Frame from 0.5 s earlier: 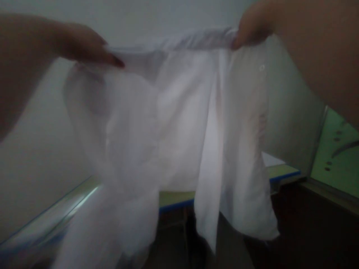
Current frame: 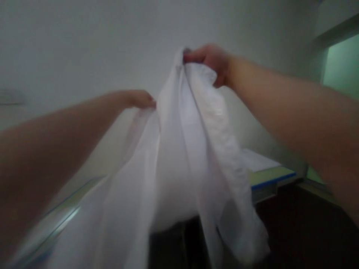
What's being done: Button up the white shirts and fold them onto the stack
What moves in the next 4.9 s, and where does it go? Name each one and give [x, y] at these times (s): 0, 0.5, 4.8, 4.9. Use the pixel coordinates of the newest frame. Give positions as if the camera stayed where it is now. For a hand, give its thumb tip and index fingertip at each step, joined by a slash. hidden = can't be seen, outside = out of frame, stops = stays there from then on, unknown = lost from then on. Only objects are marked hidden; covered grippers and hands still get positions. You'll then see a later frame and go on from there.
white button-up shirt: [177, 172] [176, 188] [191, 194] [192, 194]
left hand: [158, 102]/[158, 105] [173, 113]/[179, 114] [164, 158]/[159, 160] [161, 159]/[156, 160]

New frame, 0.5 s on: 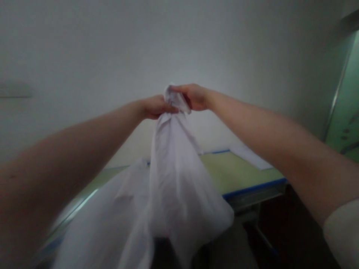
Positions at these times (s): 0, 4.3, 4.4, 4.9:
white button-up shirt: [179, 187] [195, 190] [196, 190] [207, 192]
left hand: [177, 106]/[183, 107] [168, 153]/[163, 155] [164, 154]/[160, 155] [213, 155]/[221, 149]

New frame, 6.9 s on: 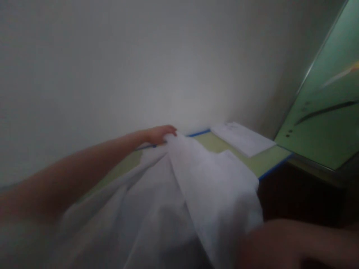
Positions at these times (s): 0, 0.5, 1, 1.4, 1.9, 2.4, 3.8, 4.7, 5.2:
white button-up shirt: [177, 205] [183, 200] [174, 204] [167, 220] [148, 235] [132, 262] [188, 219] [173, 197] [171, 201]
left hand: [163, 141]/[175, 137] [157, 155]/[155, 152] [134, 149]/[130, 144] [34, 242]/outside unknown

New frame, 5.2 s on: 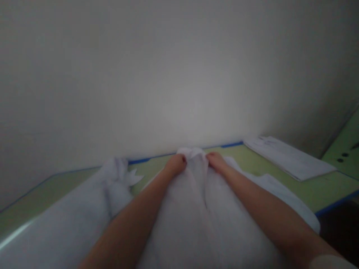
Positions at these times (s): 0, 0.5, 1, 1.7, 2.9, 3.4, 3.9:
left hand: [186, 163]/[186, 164] [194, 159]/[193, 160] [196, 159]/[197, 161] [197, 162]/[198, 163] stops
right hand: [206, 158]/[204, 161] [203, 156]/[200, 160] [198, 161]/[197, 162] stops

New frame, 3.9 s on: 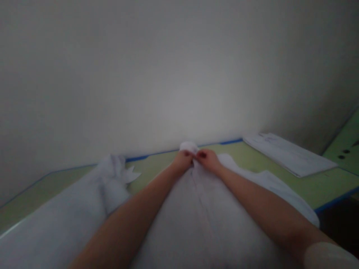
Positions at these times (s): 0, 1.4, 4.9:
right hand: [196, 158]/[197, 159] [191, 173]/[191, 173] [207, 149]/[204, 147]

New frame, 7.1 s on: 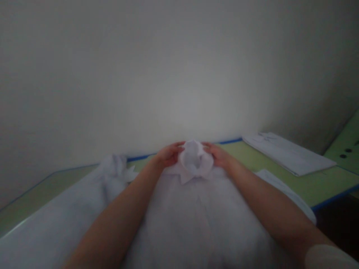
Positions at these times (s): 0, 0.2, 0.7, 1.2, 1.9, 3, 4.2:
white button-up shirt: [202, 214] [201, 214] [202, 212] [202, 213] [203, 209] [202, 229] [204, 228]
left hand: [186, 150]/[190, 145] [188, 157]/[187, 147] [172, 151]/[176, 149] [178, 147]/[181, 148] [179, 153]/[180, 151] [187, 179]/[186, 179] [189, 179]/[189, 184]
right hand: [203, 150]/[200, 145] [198, 154]/[200, 145] [208, 153]/[206, 151] [207, 145]/[203, 144] [200, 148]/[200, 147] [192, 181]/[195, 177] [193, 175]/[192, 177]

